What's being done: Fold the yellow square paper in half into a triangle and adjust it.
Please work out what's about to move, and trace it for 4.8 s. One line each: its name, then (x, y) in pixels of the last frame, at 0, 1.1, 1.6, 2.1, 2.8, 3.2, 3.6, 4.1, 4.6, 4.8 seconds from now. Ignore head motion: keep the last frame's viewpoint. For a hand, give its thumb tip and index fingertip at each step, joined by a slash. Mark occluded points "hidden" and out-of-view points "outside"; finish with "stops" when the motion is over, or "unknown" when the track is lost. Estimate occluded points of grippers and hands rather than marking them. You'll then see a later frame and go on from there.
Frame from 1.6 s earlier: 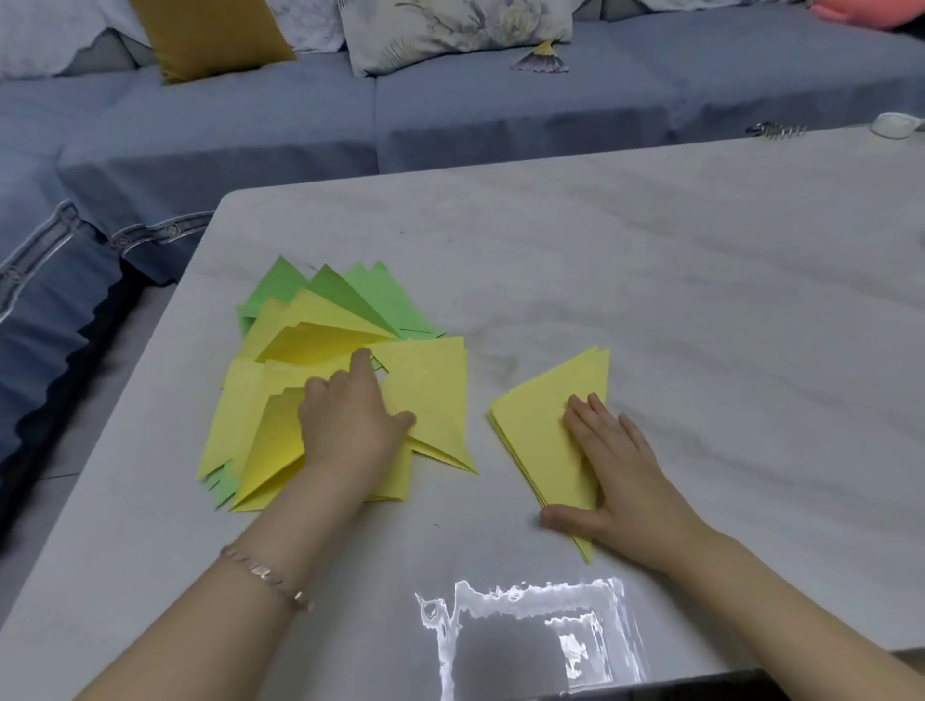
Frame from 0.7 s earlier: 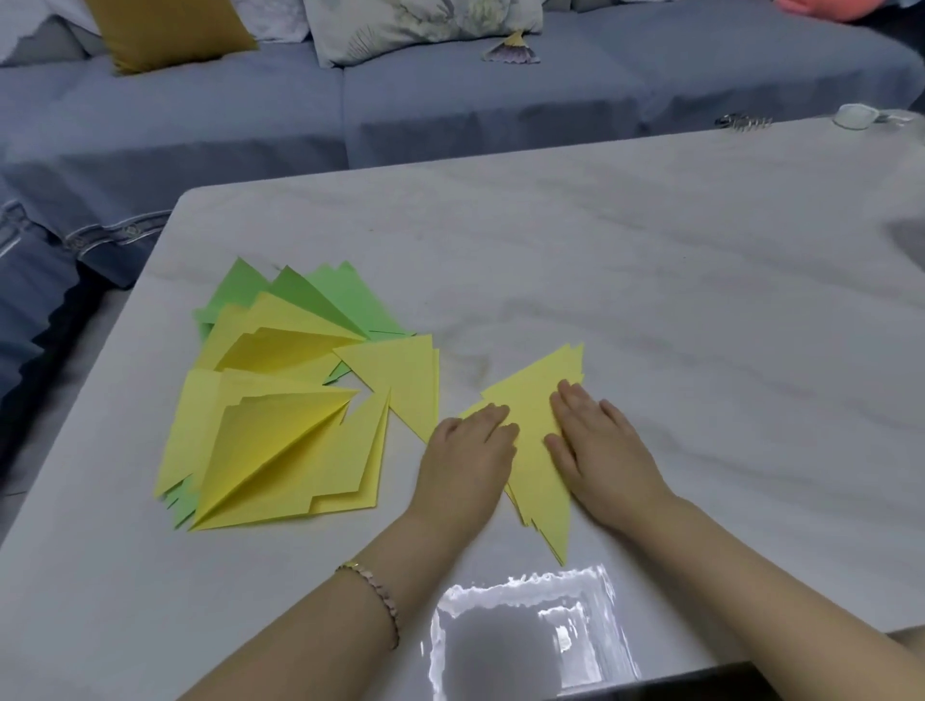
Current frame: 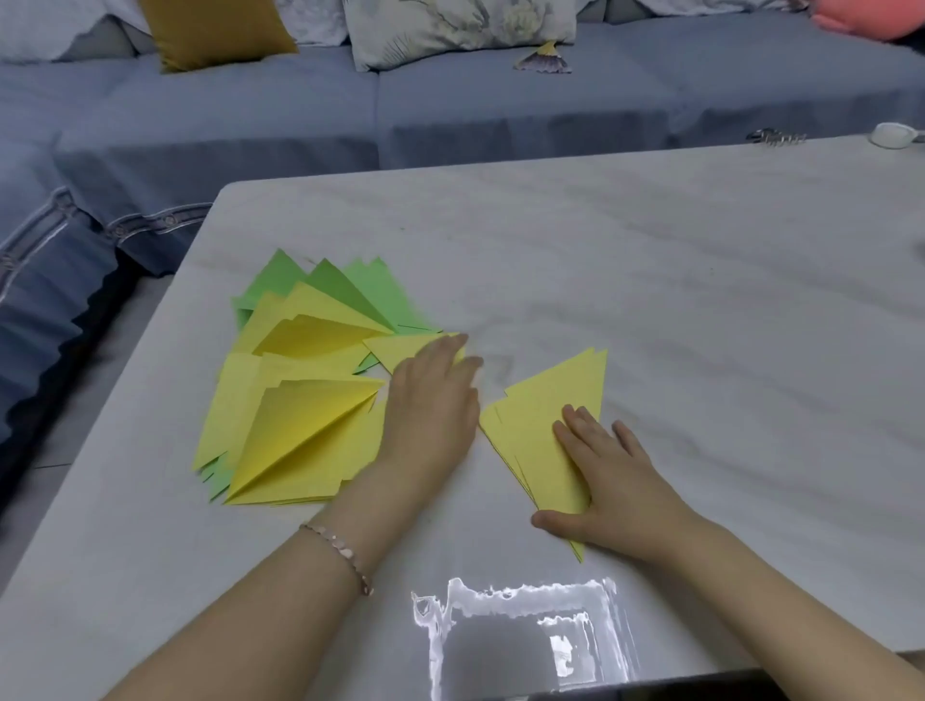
yellow folded paper triangle: (416, 361) (561, 398) (537, 405) (537, 405) hidden hidden hidden hidden hidden hidden
yellow folded paper triangle: (406, 441) (406, 441) (406, 441) (406, 441) (525, 401) (542, 423) (531, 433) stops
yellow folded paper triangle: (299, 434) (299, 434) (299, 434) (299, 434) (299, 434) (299, 434) (299, 434) (299, 434) (331, 365) (382, 407)
left hand: (460, 395)/(473, 364) (538, 405)/(515, 347) (541, 456)/(535, 455) (508, 527)/(521, 500) (510, 357)/(507, 359) (515, 393)/(520, 392) (529, 496)/(534, 477) (461, 497)/(471, 444) (285, 352)/(291, 313) (340, 359)/(337, 325)
right hand: (541, 518)/(552, 408) (576, 438)/(584, 398) (563, 451)/(544, 415) (555, 405)/(573, 363) (561, 405)/(594, 335) (573, 417)/(564, 383) (551, 429)/(559, 390) (557, 408)/(564, 369) (540, 423)/(534, 382) (506, 434)/(493, 413)

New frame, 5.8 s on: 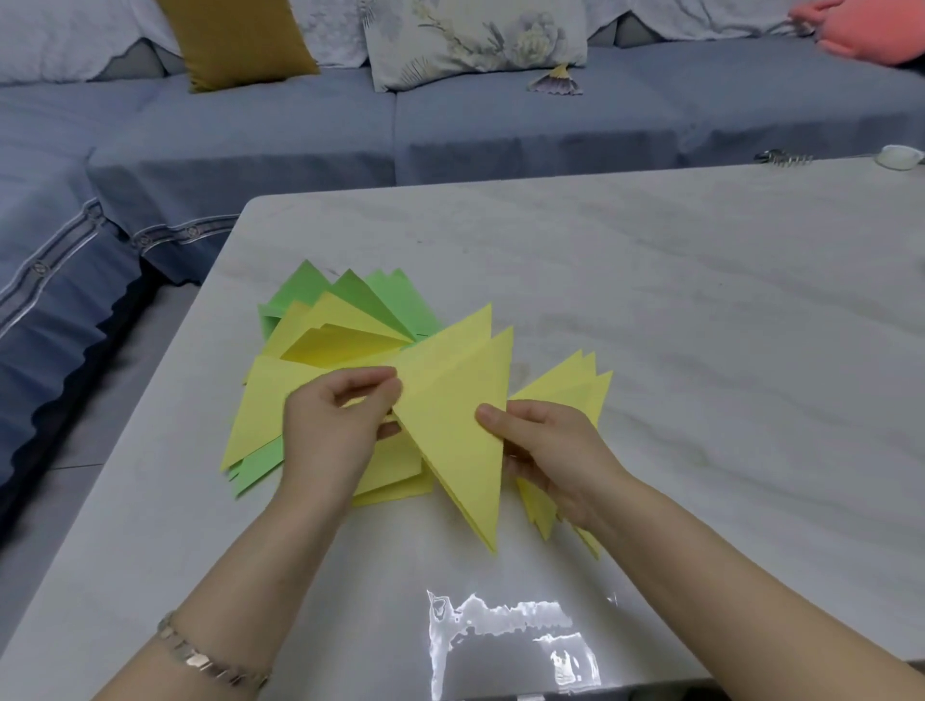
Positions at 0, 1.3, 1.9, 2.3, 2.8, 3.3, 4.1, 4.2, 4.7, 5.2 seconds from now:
yellow folded paper triangle: (455, 419) (551, 436) (563, 454) (550, 434) (550, 434) hidden hidden hidden hidden hidden
yellow folded paper triangle: (387, 463) (387, 463) (387, 463) (387, 463) (358, 440) (569, 405) (552, 444) (552, 444) hidden hidden
yellow folded paper triangle: (405, 489) (405, 489) (405, 489) (405, 489) (405, 489) (405, 489) (405, 489) (385, 466) (574, 416) (564, 446)
left hand: (394, 379)/(395, 364) (508, 466)/(542, 418) (488, 503)/(517, 436) (540, 562)/(545, 527) (404, 422)/(369, 379) (535, 387)/(538, 348) (512, 497)/(513, 422) (431, 507)/(417, 426) (568, 420)/(569, 421) (369, 439)/(363, 394)
right hand: (475, 411)/(472, 418) (542, 445)/(567, 433) (568, 545)/(577, 415) (586, 486)/(557, 436) (551, 452)/(572, 391) (601, 405)/(599, 359) (551, 536)/(574, 404) (553, 520)/(574, 400) (576, 430)/(557, 396) (556, 485)/(552, 396)

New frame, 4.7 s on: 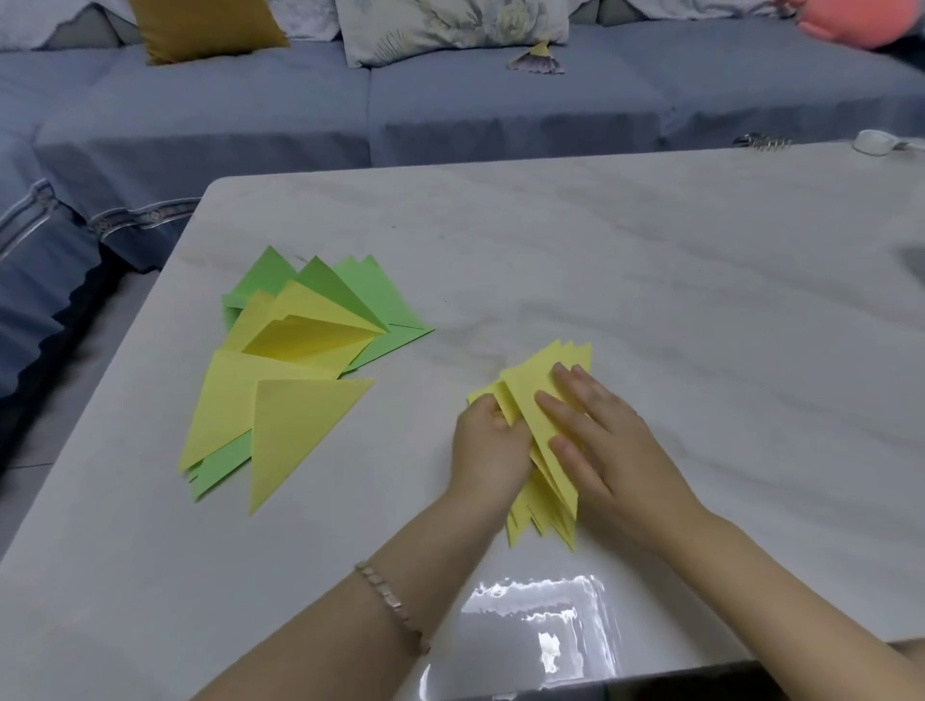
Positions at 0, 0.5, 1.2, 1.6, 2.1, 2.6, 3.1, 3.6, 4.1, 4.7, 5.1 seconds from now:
yellow folded paper triangle: (546, 412) (539, 440) (539, 440) hidden hidden hidden hidden hidden hidden hidden hidden
yellow folded paper triangle: (293, 425) (293, 424) (330, 460) (552, 429) (514, 410) (514, 410) (514, 410) hidden hidden hidden hidden
yellow folded paper triangle: (228, 395) (228, 395) (228, 395) (228, 395) (228, 395) (228, 395) (286, 363) (520, 424) (507, 430) stops
left hand: (543, 413)/(544, 415) (338, 436)/(331, 389) (363, 433)/(344, 404) (578, 402)/(562, 376) (509, 515)/(536, 482) (381, 430)/(392, 408) (260, 366)/(263, 368) (514, 437)/(492, 410) (489, 540)/(529, 509) (264, 328)/(271, 328) (290, 337)/(287, 331)
right hand: (551, 425)/(532, 389) (530, 481)/(528, 388) (532, 439)/(529, 393) (588, 419)/(575, 378) (551, 412)/(544, 387) (547, 390)/(539, 362) (506, 412)/(492, 384) (545, 441)/(543, 446) (539, 395)/(534, 366) (536, 413)/(527, 391) (523, 431)/(510, 413)

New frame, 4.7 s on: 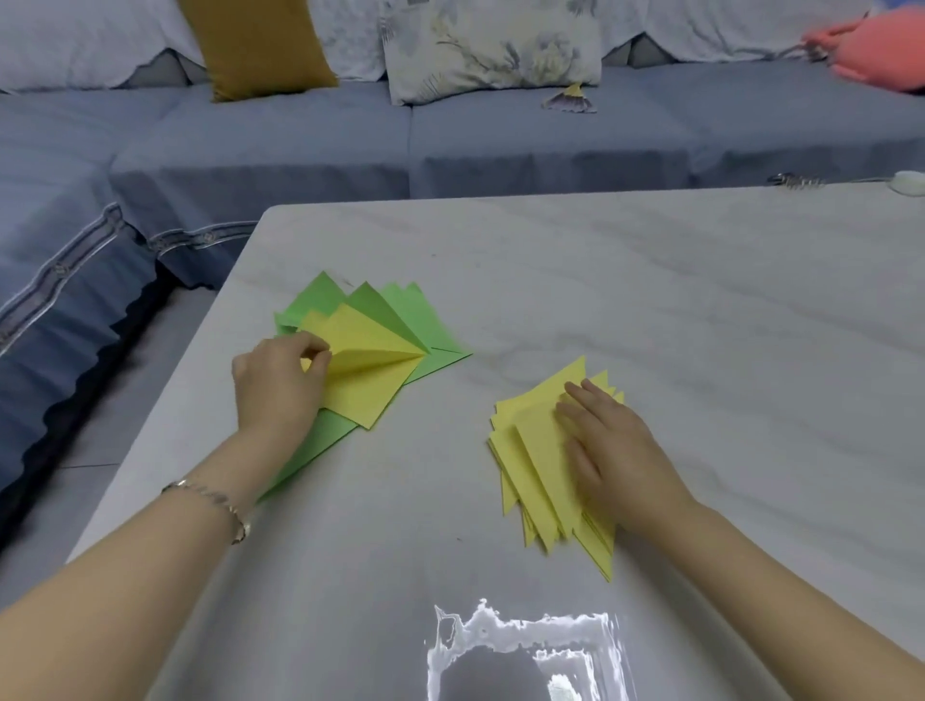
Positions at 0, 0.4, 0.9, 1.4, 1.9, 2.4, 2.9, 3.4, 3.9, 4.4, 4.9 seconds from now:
yellow folded paper triangle: (361, 364) (367, 365) (549, 409) (564, 436) (550, 428) (550, 428) (550, 428) (550, 428) (550, 428) hidden hidden
yellow folded paper triangle: (311, 322) (311, 322) (311, 322) (311, 322) (311, 322) (311, 322) (326, 342) (337, 334) (537, 332) (587, 415) (580, 440)
left hand: (319, 347)/(325, 348) (342, 356)/(338, 350) (496, 391)/(492, 400) (575, 514)/(568, 492) (538, 559)/(582, 521) (518, 514)/(562, 502) (308, 363)/(299, 350) (327, 357)/(328, 360) (489, 374)/(478, 376) (601, 426)/(576, 400) (530, 546)/(554, 507)
right hand: (572, 439)/(562, 417) (561, 456)/(547, 438) (559, 398)/(557, 372) (566, 436)/(585, 386) (583, 443)/(573, 424) (579, 410)/(572, 378) (403, 338)/(417, 299) (454, 292)/(447, 300) (564, 343)/(578, 319) (596, 379)/(599, 365) (554, 427)/(566, 436)

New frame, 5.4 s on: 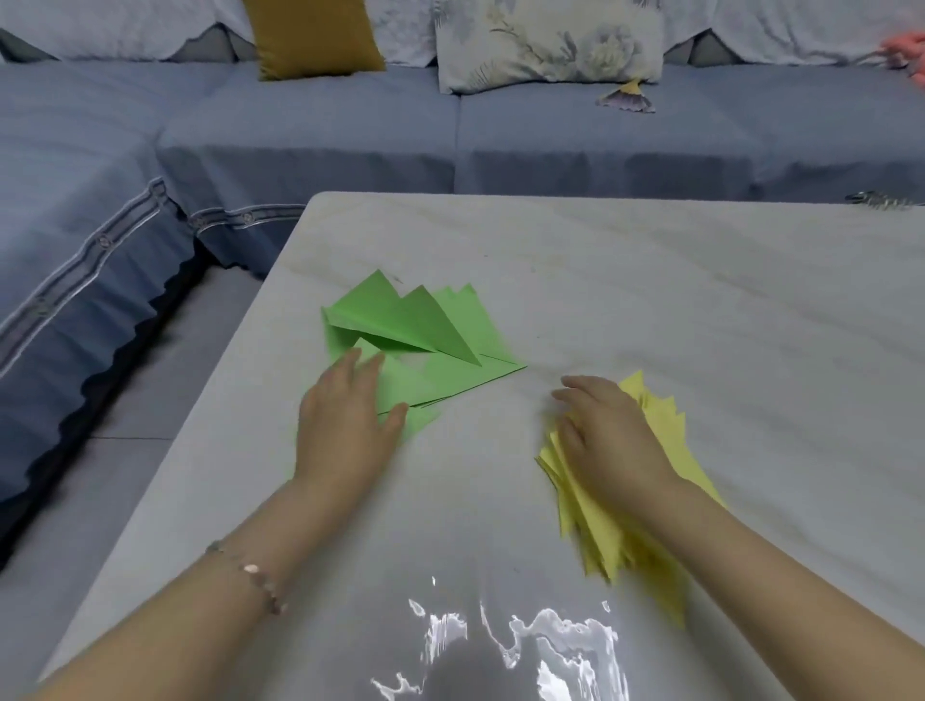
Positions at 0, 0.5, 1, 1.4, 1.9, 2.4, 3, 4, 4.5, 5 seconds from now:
green folded paper triangle: (390, 383) (360, 398) (442, 418) (635, 415) (597, 456) (592, 469) (592, 469) (592, 469) hidden hidden
green folded paper triangle: (352, 458) (346, 466) (349, 414) (592, 419) (574, 455) (566, 474) (566, 474) (566, 474) hidden hidden
green folded paper triangle: (429, 324) (429, 324) (429, 324) (429, 324) (429, 324) (429, 324) (429, 324) (525, 359) (648, 474) (613, 464)
green folded paper triangle: (369, 308) (369, 308) (369, 308) (369, 308) (369, 308) (369, 308) (369, 308) (466, 331) (619, 475) (582, 458)
left hand: (407, 404)/(387, 361) (368, 450)/(304, 376) (351, 427)/(346, 420) (584, 346)/(625, 379) (586, 536)/(596, 523) (569, 562)/(590, 537) (450, 402)/(469, 382) (490, 350)/(484, 343) (630, 377)/(626, 366) (572, 480)/(580, 456)
right hand: (569, 415)/(560, 395) (387, 402)/(400, 380) (480, 408)/(483, 404) (640, 395)/(658, 378) (616, 440)/(603, 411) (625, 454)/(615, 411) (558, 383)/(557, 358) (548, 341)/(543, 348) (663, 448)/(674, 408) (628, 487)/(607, 499)

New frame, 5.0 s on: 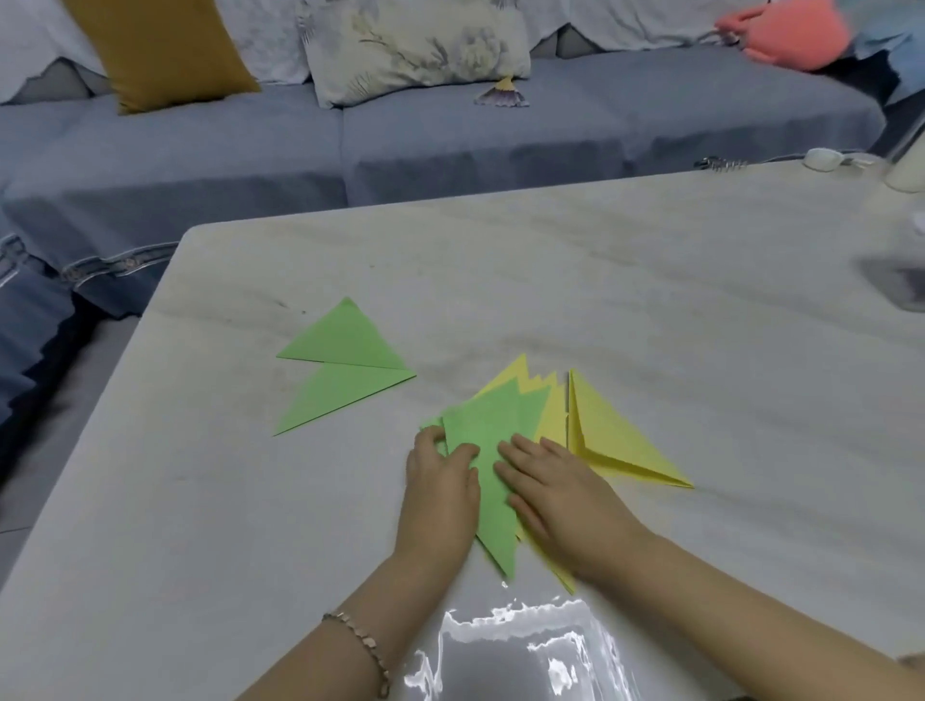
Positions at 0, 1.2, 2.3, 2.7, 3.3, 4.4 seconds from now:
green folded paper triangle: (344, 340) (344, 340) (372, 355) (501, 418) (502, 458) (505, 462)
green folded paper triangle: (334, 389) (334, 389) (321, 356) (468, 382) (473, 442) (473, 439)
left hand: (466, 470)/(473, 445) (499, 587)/(504, 575) (307, 405)/(325, 398) (440, 433)/(460, 453) (511, 524)/(513, 512) (485, 585)/(500, 572)
right hand: (506, 467)/(504, 481) (489, 490)/(507, 426) (436, 343)/(425, 314) (543, 374)/(542, 373) (499, 408)/(497, 389) (608, 384)/(606, 372)

